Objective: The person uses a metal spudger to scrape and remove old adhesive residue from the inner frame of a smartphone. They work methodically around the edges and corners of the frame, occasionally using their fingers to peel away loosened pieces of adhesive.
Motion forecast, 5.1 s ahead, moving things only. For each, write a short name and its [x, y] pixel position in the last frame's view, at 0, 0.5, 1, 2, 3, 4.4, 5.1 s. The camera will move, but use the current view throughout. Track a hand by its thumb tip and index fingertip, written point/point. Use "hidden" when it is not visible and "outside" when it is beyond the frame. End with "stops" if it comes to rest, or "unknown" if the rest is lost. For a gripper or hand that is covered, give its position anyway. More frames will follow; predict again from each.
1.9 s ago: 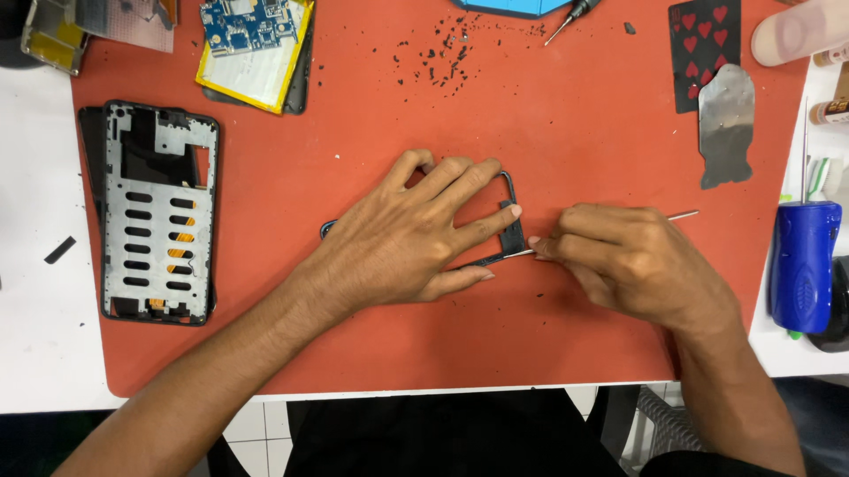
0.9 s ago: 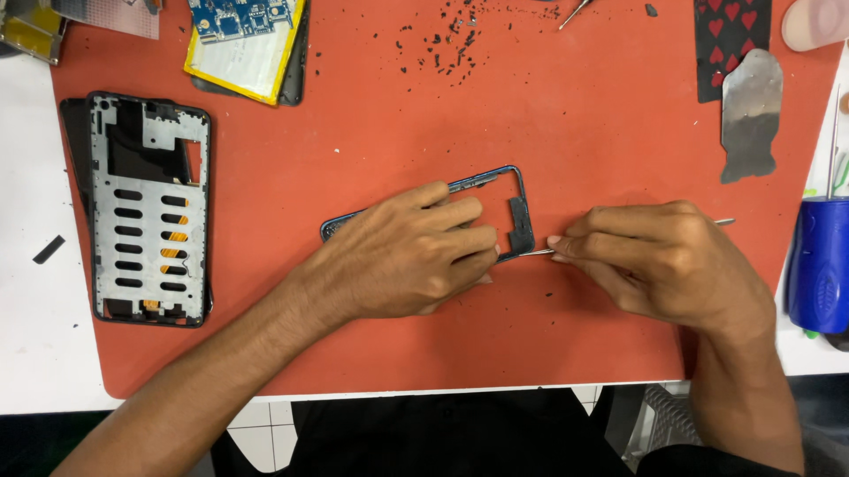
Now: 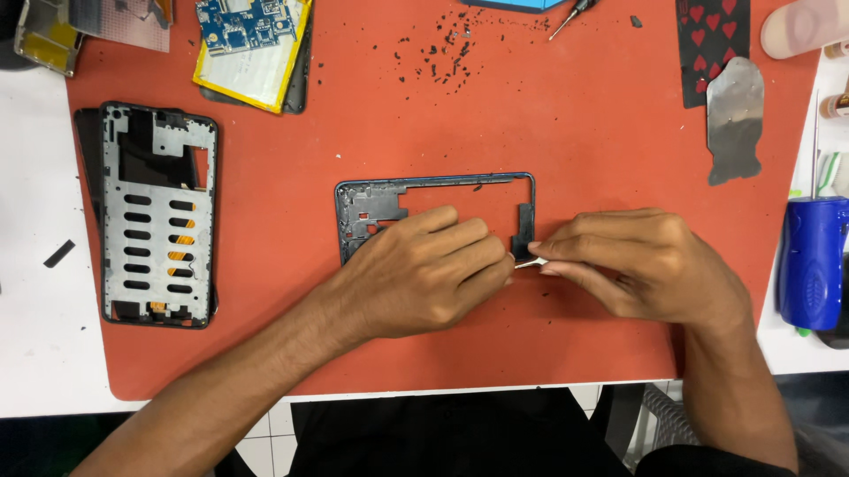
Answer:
metal tweezers (spudger): [613, 249] [607, 237] [622, 207] [620, 249] [592, 253] [591, 258] [590, 260]
left hand: [500, 249]/[481, 272] [505, 240]/[472, 250] [419, 96]/[418, 78] [485, 264]/[470, 260] [489, 264]/[475, 258] [487, 265]/[476, 256] [489, 265]/[468, 260]
right hand: [550, 268]/[545, 254] [542, 245]/[544, 229] [562, 209]/[558, 189] [572, 251]/[591, 262] [552, 253]/[547, 256] [539, 257]/[537, 256] [542, 255]/[549, 265]

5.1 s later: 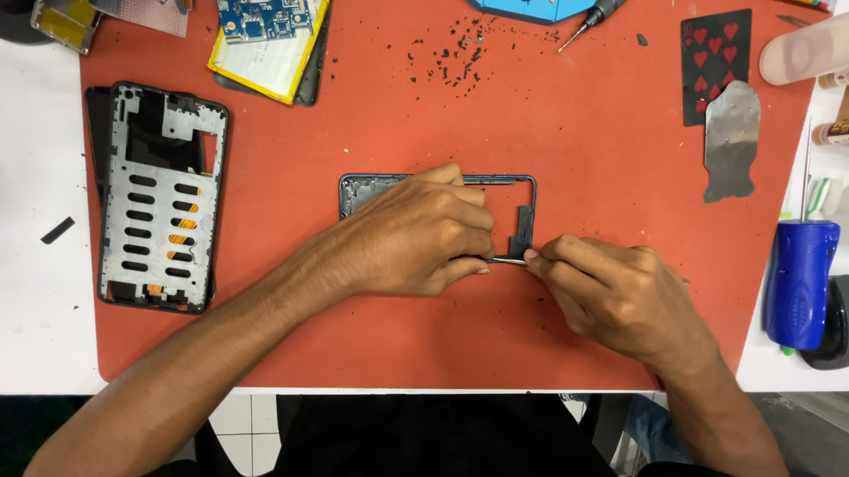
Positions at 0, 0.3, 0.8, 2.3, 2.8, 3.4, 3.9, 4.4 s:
dark smartphone inner frame: [436, 220] [438, 219] [437, 215] [447, 198] [443, 204] [441, 203] [442, 204] [433, 205]
metal tweezers (spudger): [588, 269] [589, 266] [588, 258] [598, 231] [600, 223] [604, 217] [612, 210] [614, 232]
left hand: [488, 269]/[468, 262] [486, 270]/[480, 260] [493, 261]/[481, 255] [511, 201]/[506, 204] [501, 210]/[495, 218] [490, 232]/[494, 141] [488, 233]/[500, 161] [465, 248]/[514, 198]
right hand: [540, 261]/[547, 271] [536, 263]/[538, 262] [546, 257]/[547, 246] [559, 217]/[567, 213] [564, 208]/[572, 209] [565, 200]/[569, 216] [555, 218]/[561, 193] [556, 236]/[556, 238]

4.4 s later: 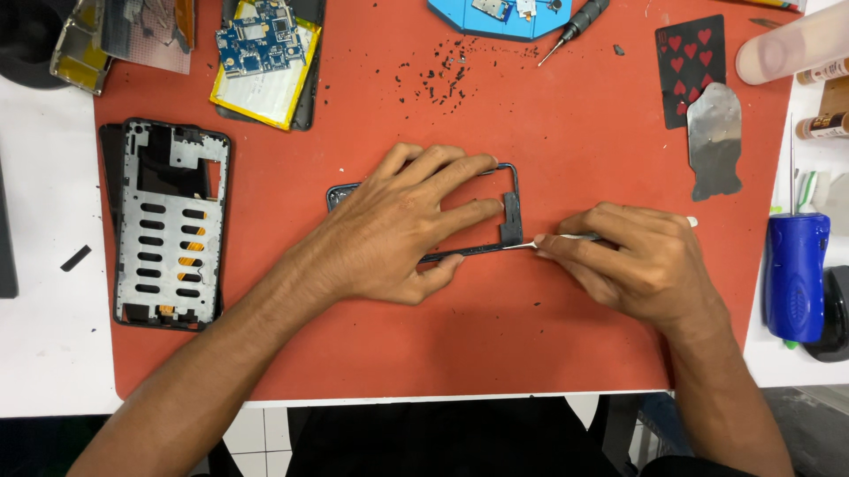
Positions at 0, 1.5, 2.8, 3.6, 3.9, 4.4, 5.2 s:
metal tweezers (spudger): [600, 235] [556, 247] [557, 251] [557, 260] [559, 259] [561, 259] [554, 261]
left hand: [457, 257]/[501, 207] [462, 261]/[482, 246] [459, 267]/[452, 257] stops
right hand: [545, 241]/[544, 243] [513, 244]/[517, 253] [511, 249]/[527, 258] [510, 248]/[529, 269] [509, 250]/[532, 266] [511, 251]/[532, 267] [502, 249]/[526, 265]

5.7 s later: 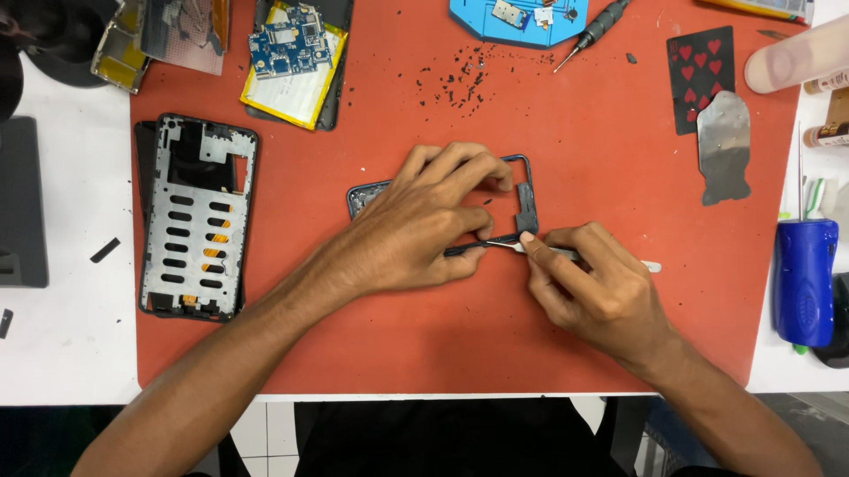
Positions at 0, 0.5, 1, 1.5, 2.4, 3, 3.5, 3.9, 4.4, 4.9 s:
dark smartphone inner frame: [443, 213] [454, 202] [463, 198] [474, 192] [472, 192] [479, 220] [477, 234] stops
metal tweezers (spudger): [572, 254] [585, 240] [592, 241] [599, 233] [604, 223] [619, 237] [604, 262] [603, 267] [617, 225] [655, 224]
left hand: [481, 248]/[469, 242] [499, 221]/[491, 219] [510, 221]/[506, 205] [518, 215]/[509, 128] [516, 210]/[544, 156] [515, 262]/[547, 168] [521, 250]/[511, 249] [517, 260]/[486, 260] [467, 146]/[450, 157] [504, 204]/[472, 159]
right hand: [532, 248]/[533, 248] [551, 230]/[559, 215] [559, 230]/[569, 221] [566, 220]/[579, 213] [572, 212]/[580, 205] [566, 218]/[560, 209] [543, 249]/[538, 247] [544, 256]/[555, 265] [561, 216]/[563, 197] [595, 211]/[609, 182]

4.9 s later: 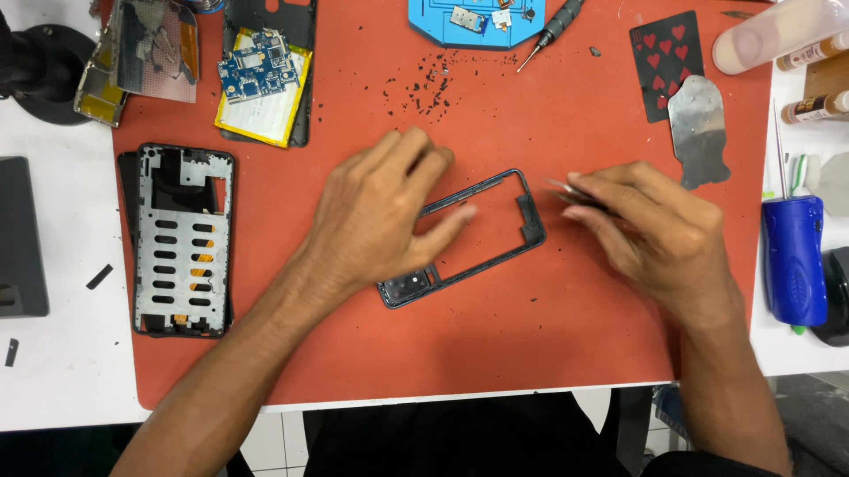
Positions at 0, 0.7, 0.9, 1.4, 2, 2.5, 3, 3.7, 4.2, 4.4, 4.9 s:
metal tweezers (spudger): [624, 216] [599, 237] [599, 236] [594, 237] [584, 240] [605, 231] [593, 243] [581, 241] [557, 252] [562, 249] [588, 240]
left hand: [475, 207]/[440, 166] [468, 273]/[498, 243] [468, 272]/[495, 255] [470, 271]/[495, 258] [467, 271]/[493, 259] [470, 273]/[493, 258] [471, 275]/[495, 260] [465, 277]/[489, 259] [472, 272]/[456, 260] [466, 288]/[460, 257] [464, 288]/[457, 267]
right hand: [566, 207]/[575, 178] [550, 249]/[550, 244] [547, 247]/[555, 247] [544, 247]/[547, 245] [541, 248]/[534, 250] [554, 243]/[559, 245] [536, 245]/[545, 256] [530, 244]/[536, 253] [505, 255]/[511, 266] [515, 253]/[522, 264] [532, 244]/[551, 255]

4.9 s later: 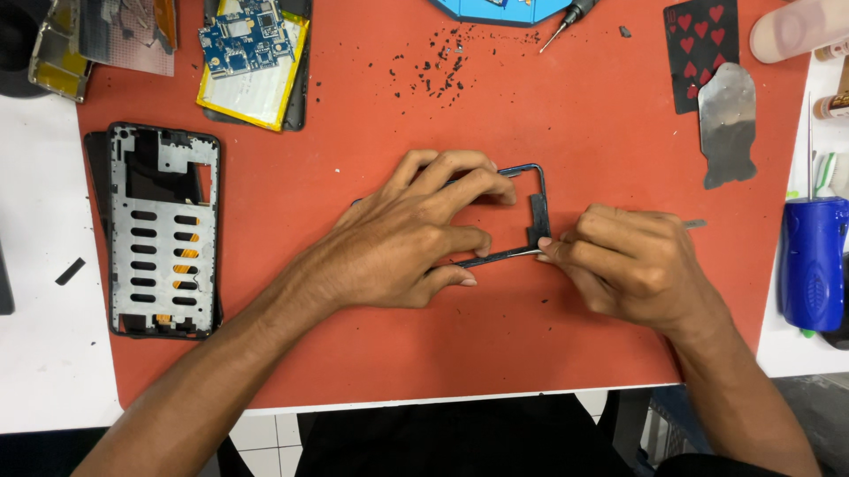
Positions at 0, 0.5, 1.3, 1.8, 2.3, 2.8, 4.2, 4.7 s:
right hand: [545, 242]/[564, 255] [543, 243]/[542, 254] [552, 248]/[544, 248] [552, 246]/[542, 252] [549, 249]/[542, 254] [544, 252]/[537, 260] [543, 244]/[555, 259] [556, 241]/[553, 245]

